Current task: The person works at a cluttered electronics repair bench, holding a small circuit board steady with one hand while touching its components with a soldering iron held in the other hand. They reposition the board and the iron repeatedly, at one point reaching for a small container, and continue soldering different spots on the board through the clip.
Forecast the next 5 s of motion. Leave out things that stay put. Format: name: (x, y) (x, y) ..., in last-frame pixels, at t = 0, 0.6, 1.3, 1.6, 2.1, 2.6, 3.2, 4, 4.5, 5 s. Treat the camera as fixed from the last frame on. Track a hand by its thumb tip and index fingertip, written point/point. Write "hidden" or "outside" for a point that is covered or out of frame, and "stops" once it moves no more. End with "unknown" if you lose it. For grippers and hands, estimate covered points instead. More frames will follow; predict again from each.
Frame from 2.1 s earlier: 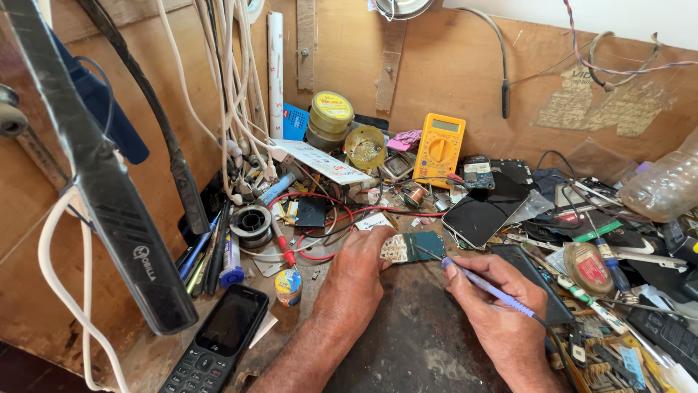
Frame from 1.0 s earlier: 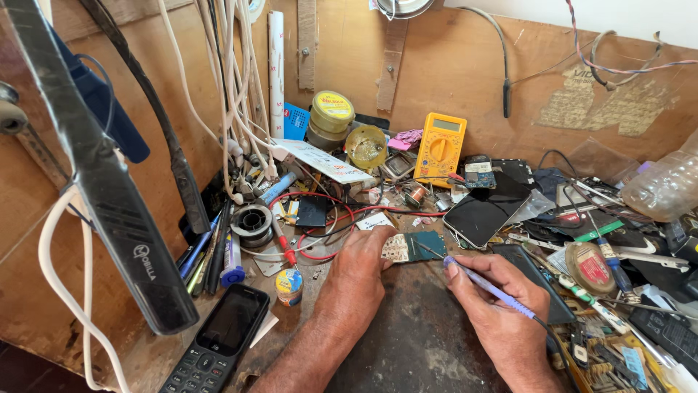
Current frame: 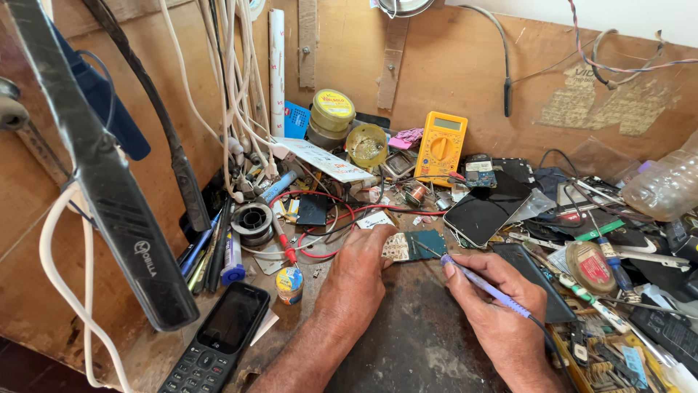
small green phone circuit board: (414, 246) (415, 246) (414, 246) (413, 246) (414, 246) (414, 246) (414, 246) (414, 244) (412, 228) (413, 246)
purple soldering iron: (482, 284) (481, 283) (480, 283) (480, 283) (479, 282) (479, 283) (478, 282) (501, 277) (504, 277) (500, 281)
left hand: (380, 263)/(391, 232) (380, 262)/(392, 231) (382, 260)/(392, 232) (383, 261)/(392, 232) (382, 261)/(392, 231) (381, 261)/(392, 231) (382, 262)/(392, 231) (392, 261)/(388, 229) (391, 221)/(384, 217) (397, 220)/(392, 210)
right hand: (450, 271)/(453, 259) (449, 270)/(453, 258) (450, 270)/(453, 257) (449, 269)/(452, 256) (449, 270)/(452, 257) (449, 270)/(451, 258) (449, 269)/(452, 256) (485, 257)/(478, 243) (485, 262)/(487, 244) (475, 269)/(477, 252)

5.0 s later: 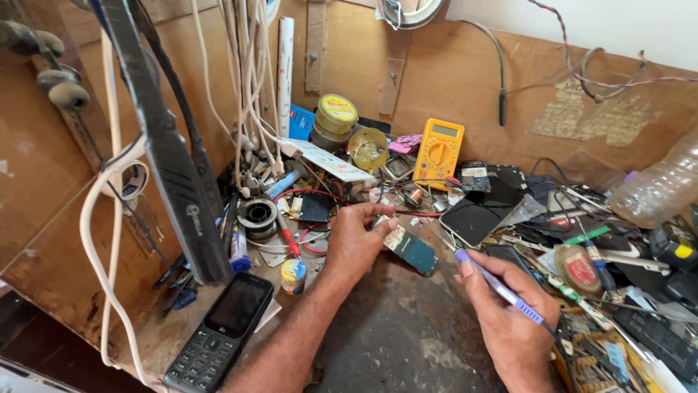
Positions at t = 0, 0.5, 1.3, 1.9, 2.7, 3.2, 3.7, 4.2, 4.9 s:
purple soldering iron: (492, 282) (476, 294) stops
right hand: (469, 270)/(470, 254) (451, 285)/(455, 267) stops

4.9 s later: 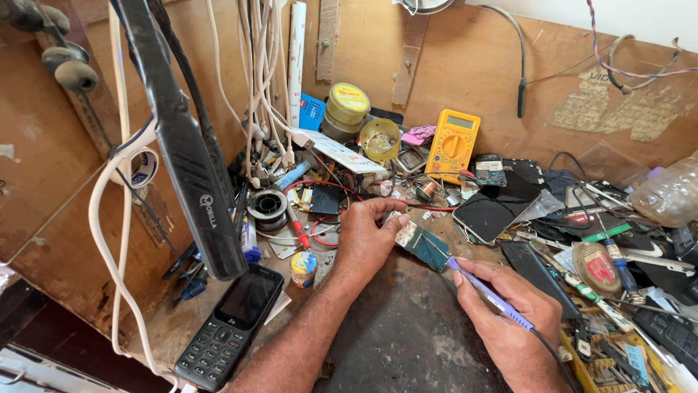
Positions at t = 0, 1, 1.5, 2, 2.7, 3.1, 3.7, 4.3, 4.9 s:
small green phone circuit board: (422, 245) (422, 244) (422, 244) (422, 244) (423, 244) (423, 244) (423, 244) (414, 237) (396, 245)
purple soldering iron: (485, 290) (485, 291) (486, 291) (484, 291) (484, 292) (488, 293) (488, 294) (505, 280) (524, 281)
left hand: (405, 219)/(402, 207) (406, 217)/(403, 207) (406, 217)/(402, 207) (406, 218)/(402, 207) (406, 218)/(403, 207) (407, 218)/(403, 208) (406, 218)/(403, 207) (397, 215)/(393, 208) (386, 258)/(379, 228)
right hand: (459, 282)/(464, 260) (460, 281)/(465, 261) (458, 281)/(464, 260) (457, 282)/(464, 260) (459, 283)/(464, 262) (459, 283)/(464, 262) (462, 281)/(468, 262) (483, 261)/(493, 251) (504, 264)/(511, 258)

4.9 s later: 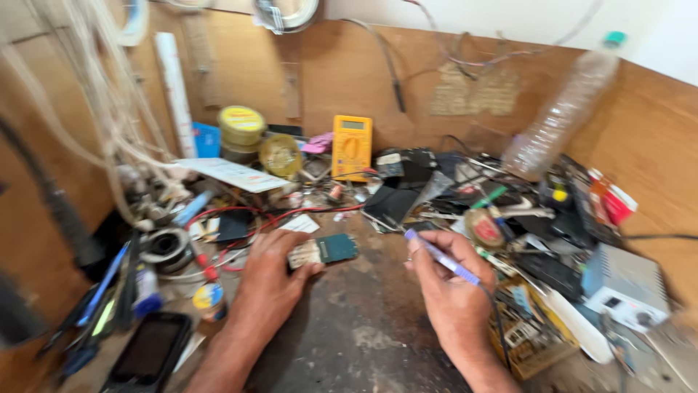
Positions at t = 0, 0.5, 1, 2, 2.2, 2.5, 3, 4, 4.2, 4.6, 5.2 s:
purple soldering iron: (437, 254) outside outside hidden hidden hidden hidden hidden hidden hidden hidden
small flux jar: (213, 309) (213, 309) (213, 309) (244, 270) (249, 263) (258, 253) (280, 252) (277, 248) (280, 248) (279, 247) (302, 254)
blue and yellow jar lid: (208, 296) (208, 296) (208, 296) (247, 265) (253, 259) (263, 251) (291, 245) (290, 241) (293, 242) (295, 242) (321, 249)
blue-handled screwdriver: hidden (438, 280) (438, 280) (438, 280) (438, 280) (438, 280) (438, 280) (439, 270) (441, 270) (436, 225) (324, 244)
left hand: (318, 266)/(305, 239) (302, 269)/(292, 243) (301, 262)/(291, 241) (268, 281)/(232, 247) (246, 297)/(221, 259) (285, 256)/(267, 233) (307, 260)/(279, 223) (301, 260)/(282, 226) (304, 260)/(285, 230) (303, 263)/(284, 221) (315, 275)/(304, 216)
right hand: (418, 244)/(424, 237) outside (691, 340)/(696, 336) (552, 278)/(544, 281) (546, 277)/(535, 281) (513, 290)/(506, 294) (443, 278)/(462, 265) (451, 278)/(464, 264) (454, 278)/(466, 272) (447, 226)/(448, 223) (322, 255)/(352, 257)

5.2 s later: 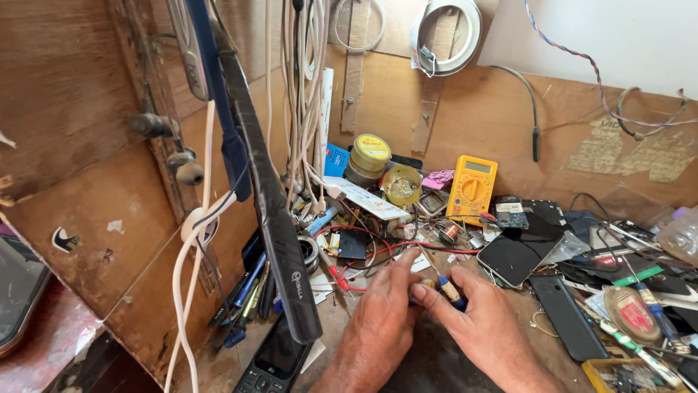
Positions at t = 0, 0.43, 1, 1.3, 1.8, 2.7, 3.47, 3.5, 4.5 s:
blue and yellow jar lid: (429, 287) (427, 290) (436, 298) (437, 296) (430, 297) (491, 298) (536, 315) stops
blue-handled screwdriver: (448, 288) (444, 295) (453, 300) (454, 302) (459, 315) (518, 307) (468, 322) (465, 321) (450, 319)
left hand: (409, 310)/(412, 249) (410, 311)/(413, 258) (405, 310)/(405, 243) (405, 305)/(407, 239) (402, 314)/(406, 243) (412, 308)/(405, 247) (404, 295)/(403, 267) (404, 295)/(403, 266) (398, 295)/(401, 270)
right hand: (420, 291)/(449, 301) (425, 301)/(438, 286) (419, 305)/(429, 278) (415, 306)/(430, 278) (420, 312)/(433, 282) (477, 309)/(500, 290) (454, 322)/(455, 307) (451, 322)/(451, 307) (456, 318)/(450, 317)

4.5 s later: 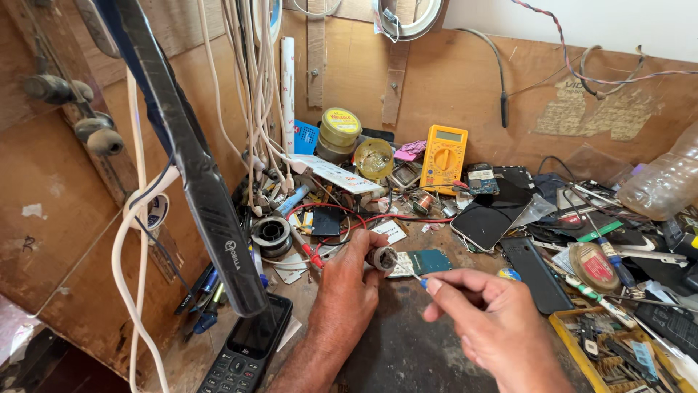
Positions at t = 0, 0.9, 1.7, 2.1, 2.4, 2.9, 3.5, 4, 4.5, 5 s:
small flux jar: (383, 259) (397, 211) (407, 206) stops
blue-handled screwdriver: (430, 287) (450, 281) (459, 281) (456, 285) (454, 285) (450, 285) (446, 292) stops
left hand: (376, 268)/(378, 243) (398, 221)/(391, 202) (395, 268)/(386, 223) (405, 278)/(395, 223) (406, 278)/(396, 226) stops
right hand: (433, 286)/(428, 285) (457, 284)/(447, 279) (460, 284)/(457, 275) (447, 287)/(452, 269) (445, 287)/(449, 268) (440, 286)/(445, 270) (441, 294)/(447, 278) stops

